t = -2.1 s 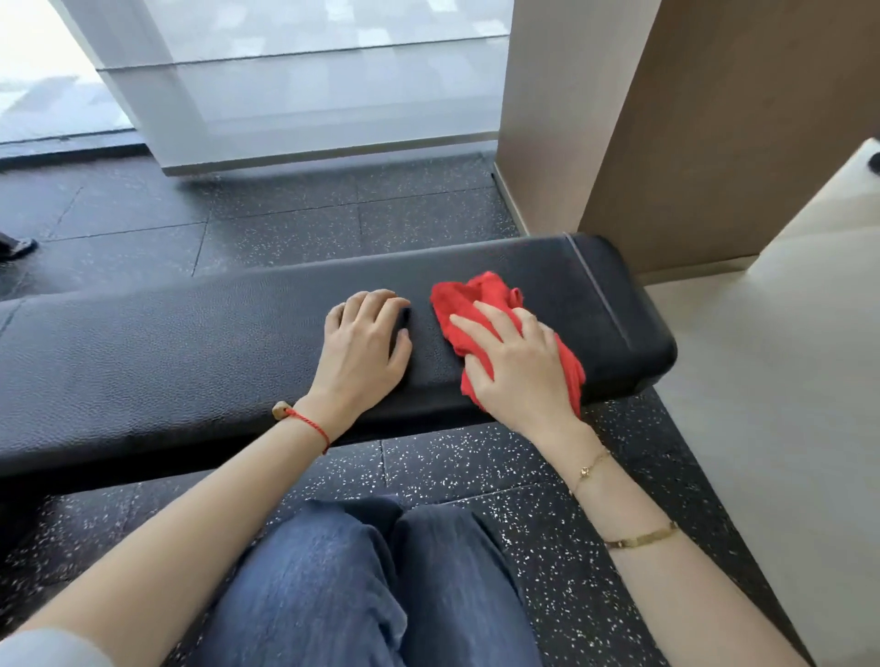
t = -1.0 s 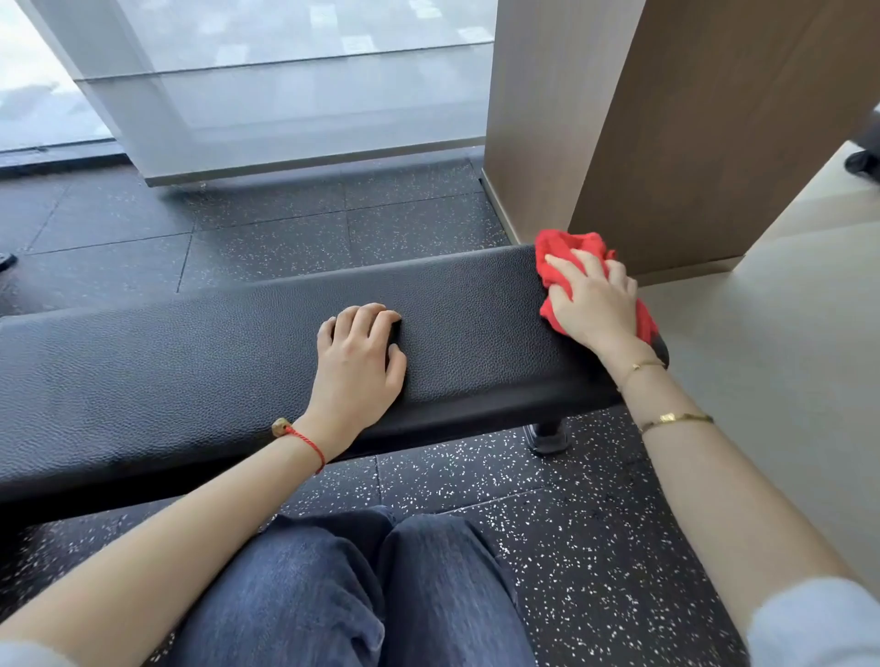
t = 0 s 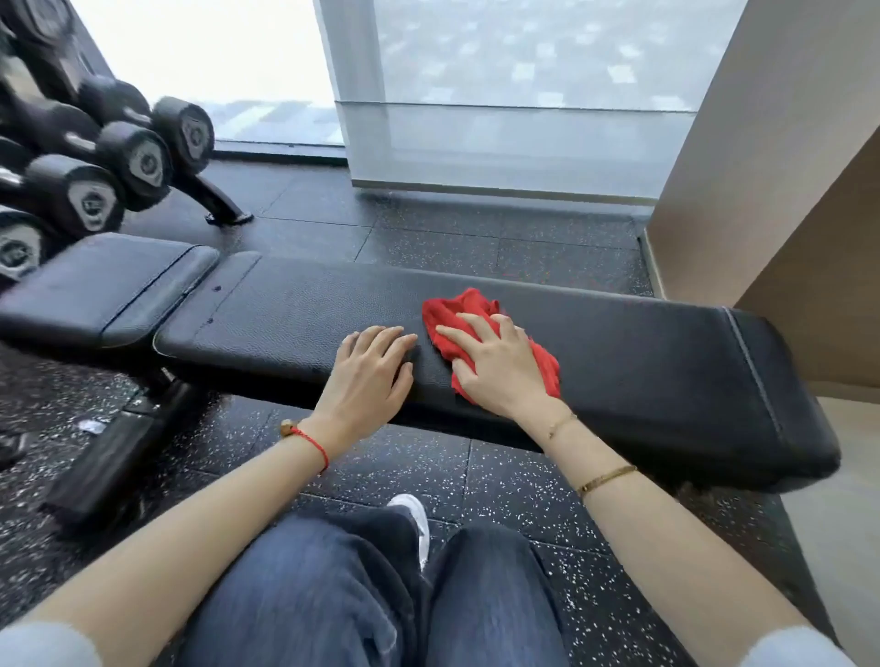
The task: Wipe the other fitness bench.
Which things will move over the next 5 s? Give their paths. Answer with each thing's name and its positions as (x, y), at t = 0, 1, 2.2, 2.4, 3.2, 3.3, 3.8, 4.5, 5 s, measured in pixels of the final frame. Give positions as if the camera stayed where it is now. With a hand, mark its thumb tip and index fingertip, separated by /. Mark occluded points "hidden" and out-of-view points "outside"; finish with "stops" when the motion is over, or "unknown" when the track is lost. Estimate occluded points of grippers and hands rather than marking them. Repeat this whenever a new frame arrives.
red towel: (488, 347) (419, 337) (332, 297) (337, 296) (231, 304) (250, 291) (226, 303) (187, 261) (179, 274)
left hand: (405, 366)/(408, 340) (292, 325)/(301, 306) (281, 323)/(286, 313) (265, 312)/(274, 301) (138, 307)/(145, 291) (140, 307)/(146, 291) (127, 306)/(131, 287) (67, 302)/(76, 291) (69, 302)/(78, 293)
right hand: (458, 361)/(444, 330) (394, 343)/(390, 313) (311, 307)/(303, 280) (311, 305)/(305, 277) (219, 325)/(193, 311) (233, 304)/(216, 288) (206, 320)/(191, 300) (165, 276)/(147, 259) (154, 287)/(140, 265)

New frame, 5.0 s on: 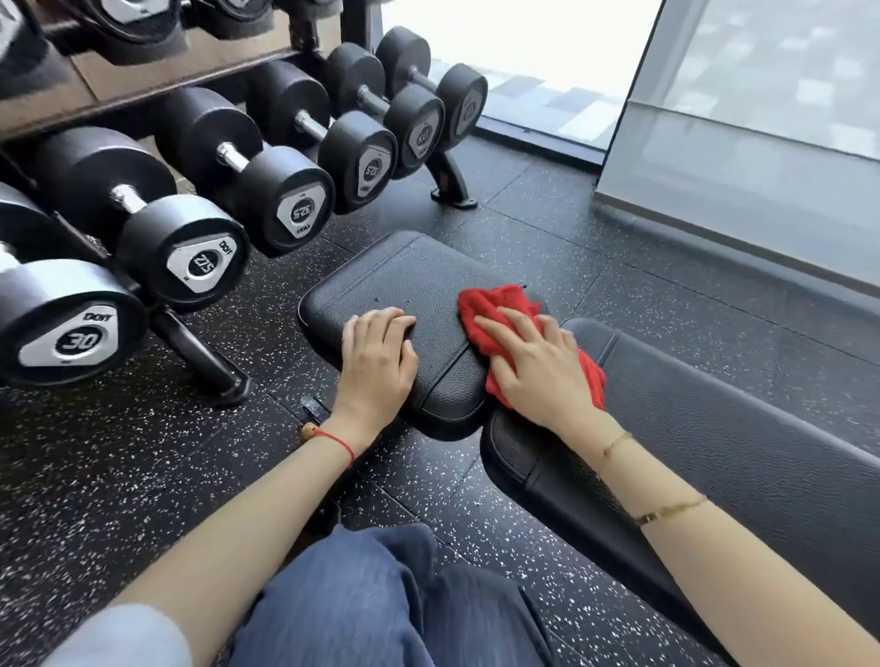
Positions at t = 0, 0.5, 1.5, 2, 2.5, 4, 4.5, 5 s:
red towel: (527, 348) (450, 352) (419, 274) (451, 322) (515, 326) (430, 284) (399, 313) (535, 324)
left hand: (404, 344)/(405, 327) (336, 300)/(337, 278) (337, 306)/(335, 281) (355, 311)/(358, 292) (389, 317)/(391, 304) (377, 322)/(377, 306) (328, 324)/(332, 312) (423, 332)/(428, 312)
right hand: (495, 355)/(482, 318) (429, 372)/(404, 344) (391, 291)/(375, 264) (422, 338)/(405, 307) (478, 328)/(476, 295) (414, 303)/(389, 282) (373, 334)/(352, 304) (498, 324)/(503, 289)

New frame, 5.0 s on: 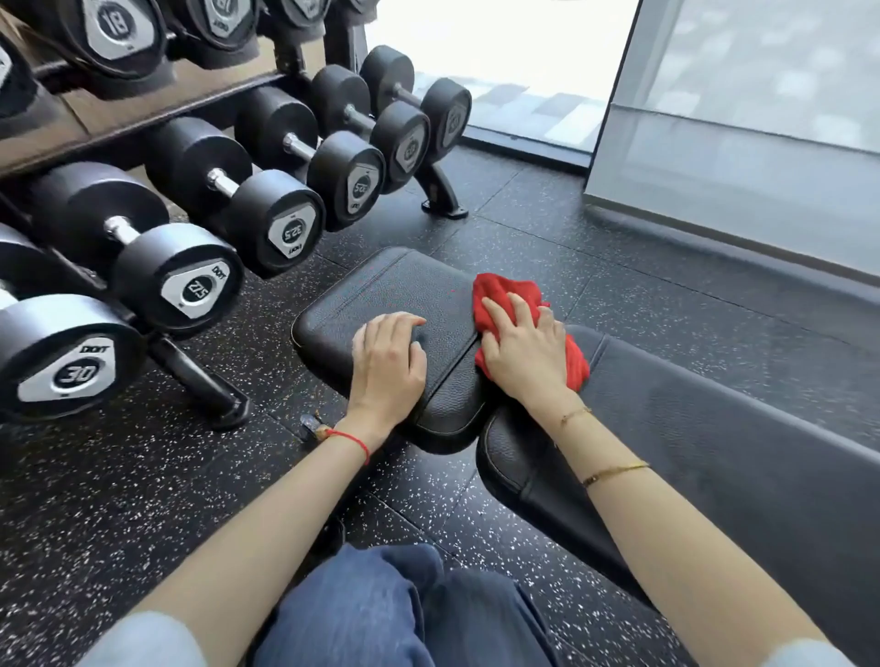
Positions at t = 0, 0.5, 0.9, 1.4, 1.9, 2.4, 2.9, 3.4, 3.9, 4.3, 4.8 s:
red towel: (525, 333) (596, 369) (620, 450) (637, 468) (702, 457) (812, 546) (867, 570) (793, 569) (790, 521) outside outside
left hand: (415, 348)/(420, 327) (425, 352)/(427, 333) (514, 393)/(522, 368) (532, 410)/(540, 387) (533, 412)/(540, 387) (571, 420)/(577, 400) (635, 465)/(638, 445) (630, 469)/(636, 448) (629, 471)/(636, 447) (628, 467)/(637, 446) (761, 535)/(757, 502)
right hand: (489, 335)/(492, 300) (556, 365)/(559, 333) (584, 461)/(574, 414) (593, 472)/(587, 424) (650, 440)/(655, 401) (754, 517)/(760, 471) (809, 537)/(815, 490) (738, 554)/(736, 501) (735, 500)/(740, 454) outside (879, 649)/(859, 575)

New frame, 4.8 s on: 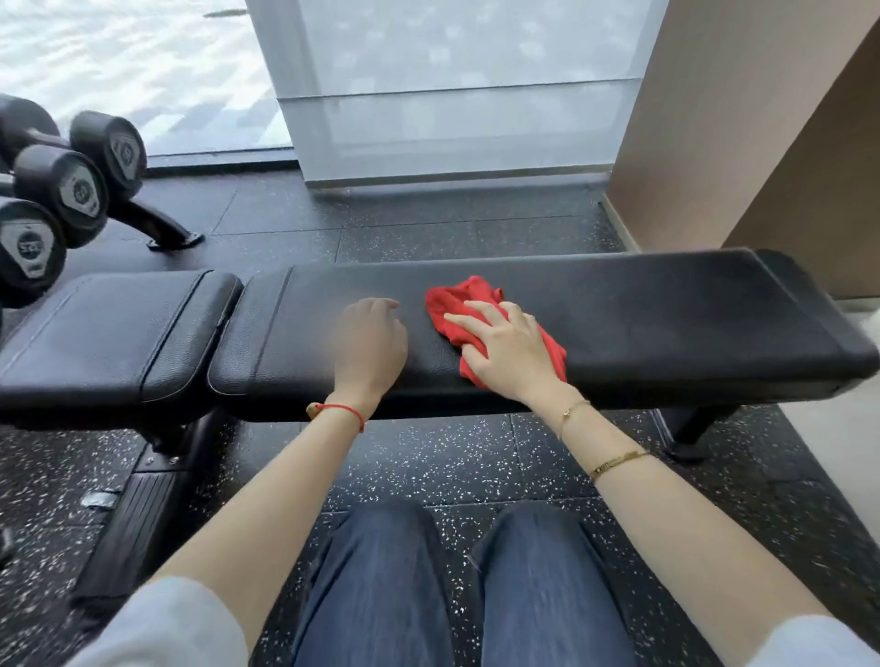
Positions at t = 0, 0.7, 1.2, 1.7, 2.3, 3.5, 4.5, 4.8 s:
red towel: (492, 333) (517, 316) (566, 292) (644, 298) (646, 316) (789, 333) (659, 273) (605, 304)
left hand: (396, 324)/(393, 309) (404, 334)/(400, 317) (447, 314)/(438, 287) (481, 327)/(474, 304) (480, 328)/(473, 305) (537, 325)/(535, 306) stops
right hand: (467, 347)/(451, 317) (492, 331)/(473, 304) (535, 299)/(526, 274) (613, 297)/(606, 272) (617, 318)/(605, 290) (759, 330)/(754, 304) (629, 273)/(619, 254) (578, 317)/(562, 290)

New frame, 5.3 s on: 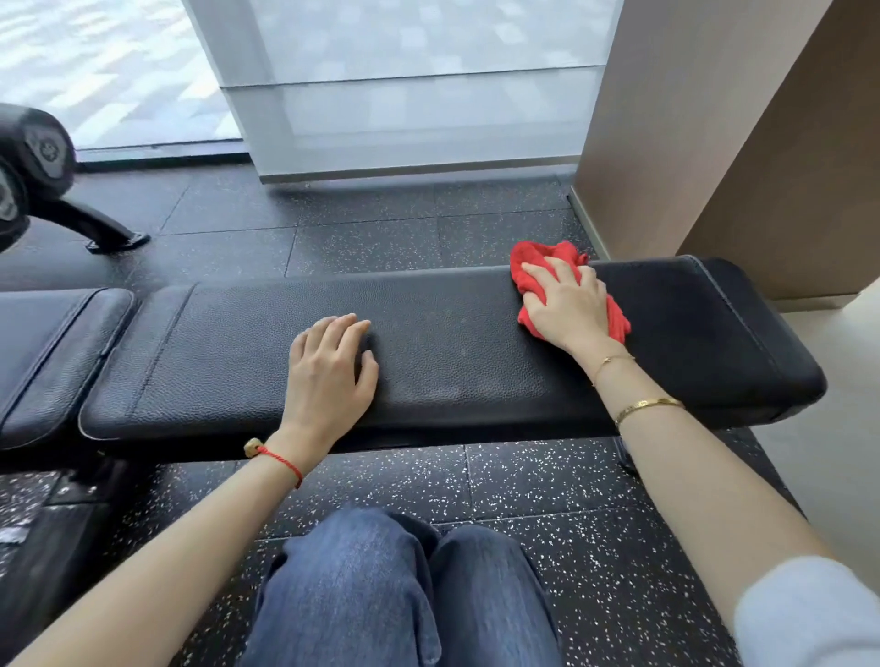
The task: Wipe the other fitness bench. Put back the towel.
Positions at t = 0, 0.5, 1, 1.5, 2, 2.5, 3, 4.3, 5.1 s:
red towel: (567, 293) (477, 362) (484, 322) (457, 342) (451, 342) (423, 303) outside hidden hidden
left hand: (365, 354)/(360, 331) (347, 363)/(341, 336) (350, 360)/(341, 337) (350, 361)/(342, 338) (348, 362)/(340, 337) (299, 295)/(303, 280) outside unknown
right hand: (529, 294)/(526, 267) (448, 387)/(427, 349) (448, 335)/(438, 302) (452, 331)/(474, 296) (438, 342)/(470, 321) (407, 289)/(422, 273) outside unknown

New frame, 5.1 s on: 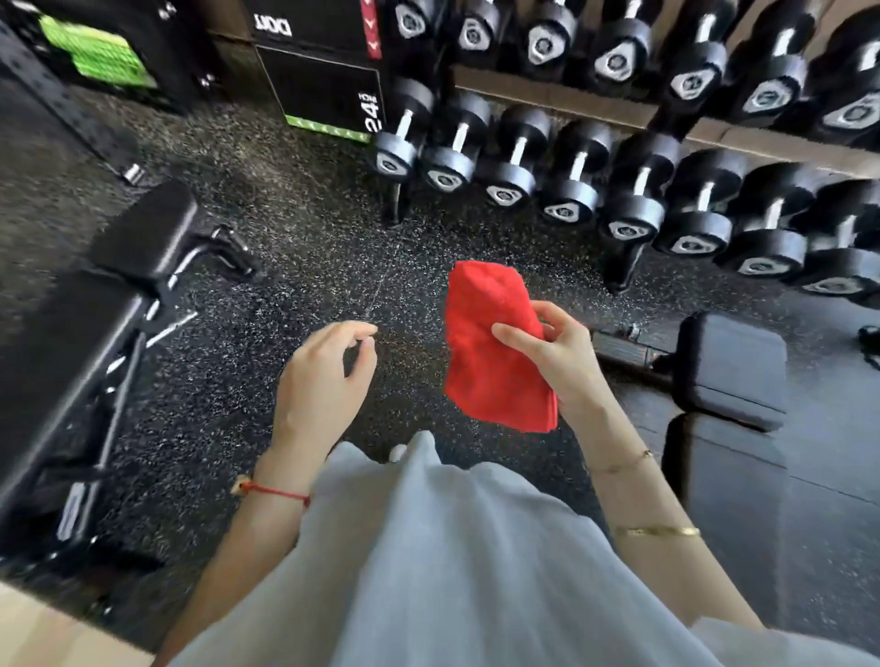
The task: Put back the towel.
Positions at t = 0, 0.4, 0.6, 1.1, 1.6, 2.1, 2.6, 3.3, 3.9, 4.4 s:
red towel: (496, 347) (367, 264) (338, 208) (281, 47) outside outside outside outside outside outside
left hand: (364, 342)/(372, 332) (242, 264)/(251, 258) (226, 212)/(235, 207) (194, 62)/(198, 60) outside outside outside outside outside outside
right hand: (493, 330)/(505, 312) (359, 248)/(371, 234) (329, 190)/(339, 181) (269, 32)/(276, 25) outside outside outside outside outside outside

